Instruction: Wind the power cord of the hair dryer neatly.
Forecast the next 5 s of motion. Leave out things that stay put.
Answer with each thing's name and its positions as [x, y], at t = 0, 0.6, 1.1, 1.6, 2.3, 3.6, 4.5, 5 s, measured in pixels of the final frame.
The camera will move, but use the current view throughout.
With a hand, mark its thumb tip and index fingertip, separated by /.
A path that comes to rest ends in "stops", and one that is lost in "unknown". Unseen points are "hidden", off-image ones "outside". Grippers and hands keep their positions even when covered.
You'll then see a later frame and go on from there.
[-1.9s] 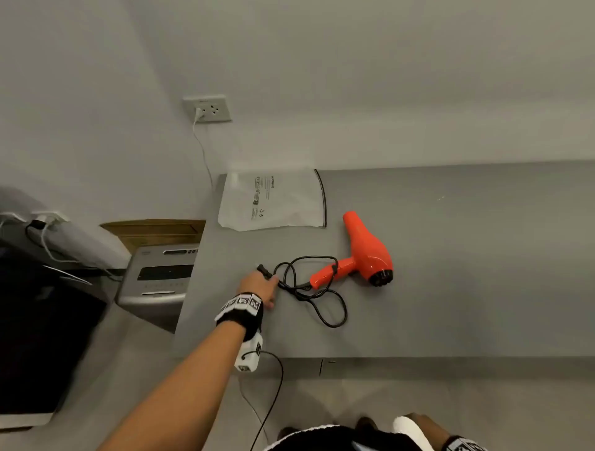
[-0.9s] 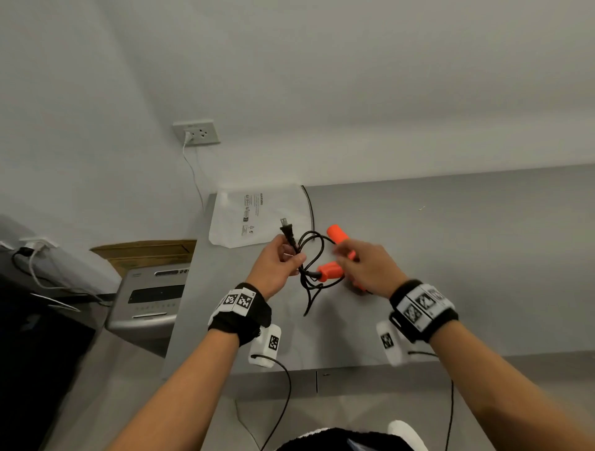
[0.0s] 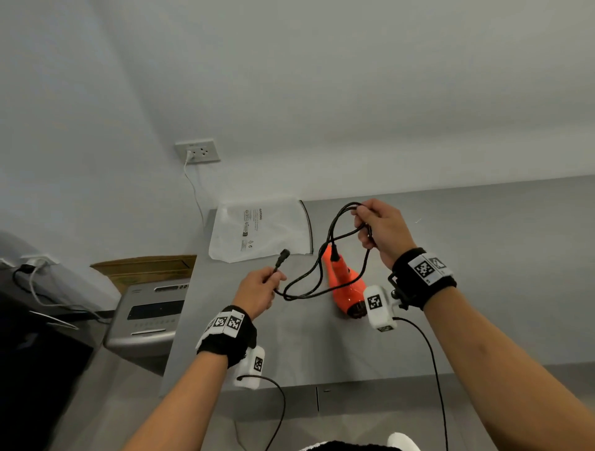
orange hair dryer with black cord: [346, 286] [341, 285] [334, 280] [335, 285] [339, 286] [288, 310] [299, 308] [299, 313]
left hand: [277, 276]/[285, 282] [309, 264]/[315, 275] [287, 254]/[294, 256] [276, 262]/[278, 268] [293, 250]/[297, 255] [268, 245]/[280, 241] [290, 239]/[297, 248] [302, 246]/[298, 262]
right hand: [361, 210]/[354, 215] [326, 222]/[320, 226] [346, 271]/[339, 281] [382, 186]/[375, 189] [345, 248]/[342, 236] [416, 212]/[419, 227] [322, 242]/[325, 247] [381, 215]/[384, 220]

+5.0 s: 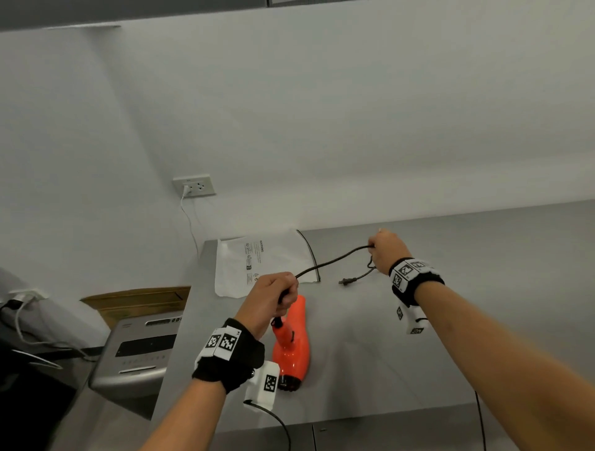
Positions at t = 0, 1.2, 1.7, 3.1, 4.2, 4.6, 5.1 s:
orange hair dryer with black cord: [292, 346] [296, 347] [298, 352] [312, 369] [311, 365] [312, 354] [312, 355]
left hand: [294, 278]/[289, 295] [287, 260]/[299, 247] [312, 261]/[327, 260] [314, 268]/[325, 252] [315, 270]/[319, 299] [314, 270]/[327, 278] [302, 266]/[305, 246]
right hand: [370, 245]/[373, 250] [298, 318]/[309, 325] [329, 278]/[331, 270] [313, 320]/[317, 326] [315, 260]/[315, 266] [314, 269]/[317, 278] [328, 301]/[336, 303]

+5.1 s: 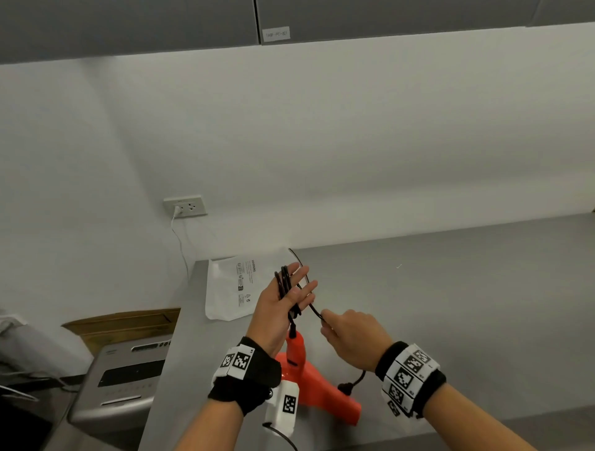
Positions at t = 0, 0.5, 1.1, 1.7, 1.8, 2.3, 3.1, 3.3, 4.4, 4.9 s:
orange hair dryer with black cord: [307, 381] [307, 374] [307, 368] [309, 380] [307, 380] [306, 374] stops
left hand: [296, 288]/[298, 268] [293, 280]/[298, 262] [310, 278]/[310, 260] [307, 283]/[302, 301] [302, 283]/[300, 302] [286, 274]/[285, 290] [302, 277]/[303, 295] [289, 274]/[289, 291] [292, 273]/[297, 291] [311, 280]/[315, 299]
right hand: [322, 324]/[330, 325] [353, 332]/[369, 350] [338, 320]/[343, 322] [318, 287]/[327, 292] [316, 286]/[323, 291] [351, 358]/[367, 369] [308, 304]/[303, 292] [307, 319]/[309, 323] [310, 295]/[309, 297] [309, 301]/[316, 301]

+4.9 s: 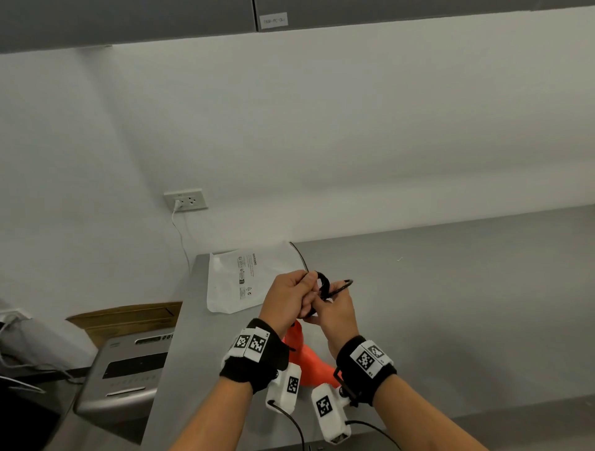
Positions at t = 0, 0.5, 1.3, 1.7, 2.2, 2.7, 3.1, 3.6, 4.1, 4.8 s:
orange hair dryer with black cord: [309, 364] [297, 352] [303, 351] [300, 349] [304, 353] [298, 354] [300, 355] [305, 360] [303, 359] [311, 365]
left hand: [311, 272]/[316, 291] [262, 254]/[271, 265] [275, 257]/[284, 267] [272, 257]/[285, 264] [283, 263]/[293, 270] [251, 264]/[245, 246] [302, 273]/[297, 275] [298, 269]/[291, 264] [305, 272]/[313, 266] [330, 272]/[338, 266]
right hand: [310, 294]/[316, 293] [312, 372]/[310, 376] [296, 301]/[288, 304] [300, 292]/[293, 292] [301, 272]/[314, 261] [319, 266]/[316, 276] [314, 258]/[307, 269] [309, 268]/[298, 268] [323, 262]/[316, 264] [343, 283]/[342, 279]

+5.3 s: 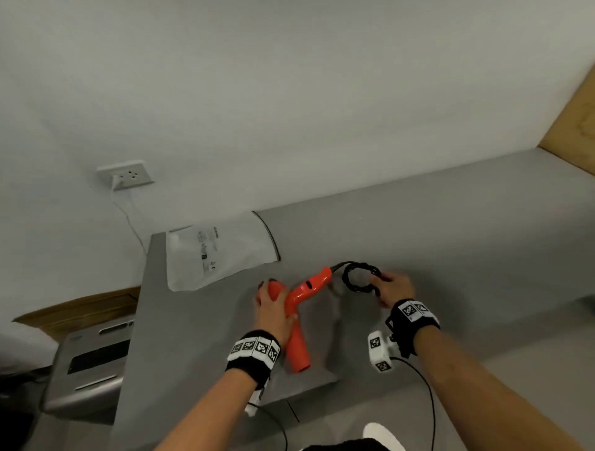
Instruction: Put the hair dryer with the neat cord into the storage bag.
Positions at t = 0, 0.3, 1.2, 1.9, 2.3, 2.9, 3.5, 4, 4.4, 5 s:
orange hair dryer with black cord: [292, 316] [296, 316] [293, 318] [293, 318] [293, 318] [293, 318] [293, 318] [293, 318] [291, 309] [268, 296]
translucent white zip storage bag: [221, 250] [221, 250] [221, 250] [245, 256] [266, 261] [215, 294] [228, 290] [241, 298] [233, 289] [194, 296]
right hand: [366, 276]/[370, 278] [363, 301]/[378, 310] unknown

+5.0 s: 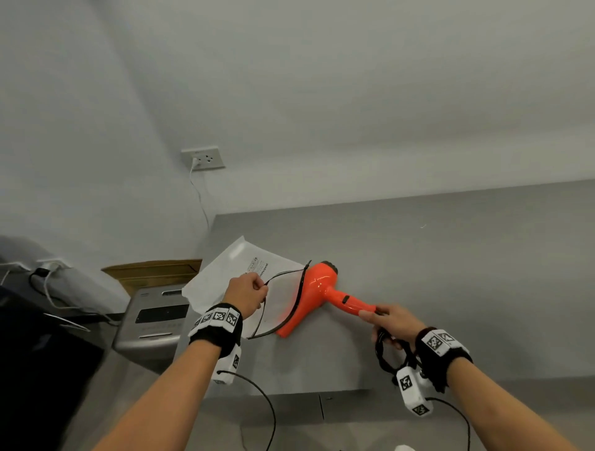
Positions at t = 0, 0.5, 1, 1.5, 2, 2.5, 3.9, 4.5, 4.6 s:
orange hair dryer with black cord: [314, 290] [329, 260] [300, 276] [294, 265] [313, 250] [314, 267] [308, 289] [324, 305] [322, 307]
translucent white zip storage bag: [249, 277] [233, 277] [231, 290] [291, 268] [316, 257] [316, 269] [306, 262] [320, 277] [318, 278]
left hand: [264, 287]/[263, 292] [262, 279]/[260, 283] [281, 255]/[282, 259] [342, 283]/[342, 286] [325, 311]/[326, 298] [340, 315]/[340, 308] [244, 224]/[253, 234] [259, 233]/[262, 234] [262, 231]/[265, 233]
right hand: [361, 312]/[363, 316] [381, 290]/[376, 292] [334, 306]/[331, 311] [344, 280]/[338, 291] [351, 265]/[342, 262] [353, 271]/[344, 279] [337, 240]/[339, 243] [331, 221]/[332, 210] [302, 230]/[301, 213]

